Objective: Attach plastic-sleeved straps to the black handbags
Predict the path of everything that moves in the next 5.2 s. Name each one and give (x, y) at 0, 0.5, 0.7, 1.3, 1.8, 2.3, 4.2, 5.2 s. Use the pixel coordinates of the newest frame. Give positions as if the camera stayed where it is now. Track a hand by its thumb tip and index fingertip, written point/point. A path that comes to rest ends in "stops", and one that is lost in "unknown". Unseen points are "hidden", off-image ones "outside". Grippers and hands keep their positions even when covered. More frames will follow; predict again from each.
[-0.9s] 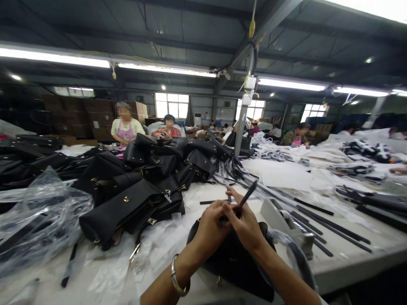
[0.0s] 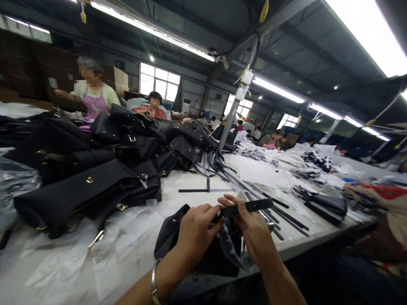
black handbag: (197, 250) (198, 249) (202, 249) (201, 249) (198, 250) (211, 247) (203, 249) (197, 255)
plastic-sleeved black strap: (230, 246) (230, 239) (229, 239) (228, 236) (228, 243) (230, 235) (241, 258) (226, 258)
left hand: (219, 220)/(222, 209) (220, 222)/(221, 210) (221, 222)/(222, 209) (222, 226)/(222, 215) (222, 219)/(225, 208) (222, 214)/(226, 210) (212, 221)/(213, 208) (215, 235)/(214, 217)
right hand: (240, 199)/(227, 195) (262, 197)/(250, 193) (261, 200)/(254, 195) (259, 205)/(256, 202) (230, 214)/(227, 210) (232, 215)/(227, 209) (313, 203)/(302, 202) (220, 234)/(219, 213)

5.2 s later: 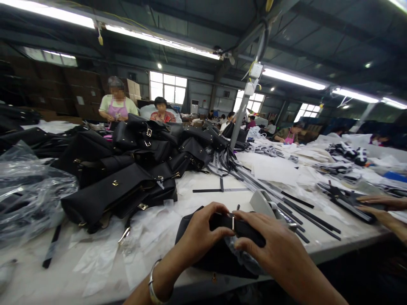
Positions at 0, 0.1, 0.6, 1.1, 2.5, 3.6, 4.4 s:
black handbag: (215, 252) (216, 251) (218, 251) (228, 231) (208, 264) (205, 267) (211, 265)
plastic-sleeved black strap: (245, 257) (246, 256) (239, 255) (242, 247) (253, 263) stops
left hand: (232, 233)/(230, 216) (230, 231)/(228, 216) (226, 235)/(230, 216) (210, 225)/(213, 214) (231, 244)/(229, 229) (229, 240)/(224, 225) (212, 235)/(211, 226)
right hand: (237, 233)/(234, 212) (238, 234)/(231, 216) (234, 231)/(229, 219) (244, 227)/(241, 217) (242, 235)/(243, 236) (236, 231)/(237, 233) (232, 238)/(224, 228)

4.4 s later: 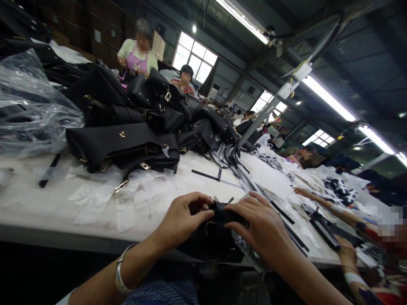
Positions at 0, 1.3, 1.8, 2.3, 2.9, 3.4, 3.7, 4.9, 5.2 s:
black handbag: (210, 237) (254, 243) (254, 243) (254, 243) (254, 243) (257, 242) (259, 241) (298, 248) (284, 245)
plastic-sleeved black strap: (248, 250) (288, 197) (290, 201) (296, 205) (288, 199) (293, 205) (274, 189) (261, 162) (260, 171)
left hand: (213, 213)/(213, 206) (254, 200)/(245, 198) (259, 210)/(254, 210) (264, 208)/(246, 208) (253, 204)/(249, 186) (273, 202)/(269, 198) (245, 208)/(242, 209) (262, 189)/(251, 183) (259, 198)/(248, 193)
right hand: (229, 222)/(224, 211) (259, 214)/(243, 207) (298, 195)/(282, 189) (299, 201)/(278, 191) (252, 208)/(246, 191) (219, 204)/(209, 200) (224, 200)/(213, 198) (264, 204)/(258, 195) (235, 245)/(262, 227)

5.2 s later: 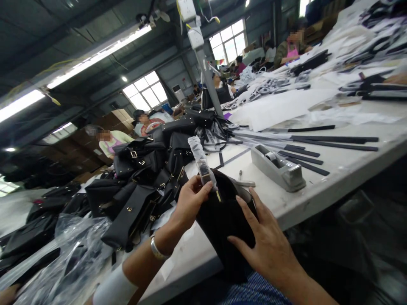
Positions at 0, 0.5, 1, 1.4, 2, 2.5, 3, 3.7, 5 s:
black handbag: (228, 225) (237, 213) (240, 193) (236, 187) (236, 193) (232, 197) (236, 192) (226, 192) (218, 194)
plastic-sleeved black strap: (198, 155) (195, 153) (177, 178) (181, 172) (185, 177) (175, 185) (185, 195) (183, 212) (167, 221)
left hand: (213, 181)/(212, 179) (233, 222)/(232, 215) (228, 201)/(222, 208) (234, 191)/(227, 199) (237, 202)/(218, 209) (234, 207)/(218, 218) (235, 218)/(231, 220) (234, 218)/(230, 217) (230, 221)/(228, 219)
right hand: (236, 233)/(241, 199) (245, 213)/(239, 205) (244, 189)/(235, 182) (246, 199)/(242, 190) (240, 217)/(238, 214) (236, 218)/(237, 216) (241, 211)/(242, 211) (236, 210)/(240, 208) (250, 170)/(245, 169)

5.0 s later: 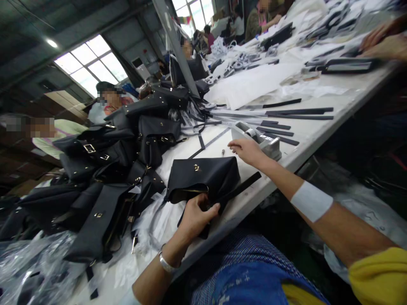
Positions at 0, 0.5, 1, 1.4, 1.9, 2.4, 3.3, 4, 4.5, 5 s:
black handbag: (203, 180) (201, 182) (201, 182) (200, 182) (199, 181) (199, 180) (199, 180) (191, 185) (184, 168) (202, 166)
plastic-sleeved black strap: (148, 222) (150, 230) (152, 229) (150, 233) (149, 236) (151, 239) (149, 235) (172, 254) (163, 145) (196, 136)
white-handled screwdriver: hidden (234, 140) (235, 178) (236, 220) (233, 216) (231, 210) (244, 168) (201, 153) hidden hidden
left hand: (218, 205)/(216, 203) (218, 205)/(217, 202) (219, 204)/(216, 202) (220, 205)/(217, 205) (220, 206)/(218, 206) (221, 204)/(219, 205) (218, 205)/(217, 204) (158, 238)/(156, 230) (115, 107)/(108, 84) (160, 114)/(158, 105)

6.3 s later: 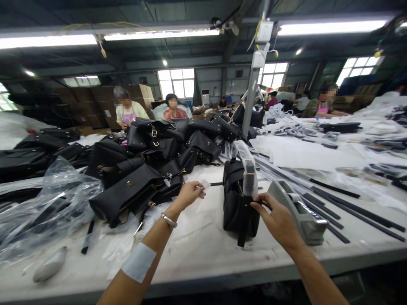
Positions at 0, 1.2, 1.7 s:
small clear plastic sleeve: (203, 185) (209, 265) (197, 295)
left hand: (206, 190)/(207, 192) (220, 247)/(218, 248) (212, 267)/(213, 262)
right hand: (252, 202)/(254, 201) (236, 240)/(239, 236) (230, 243)/(232, 244)

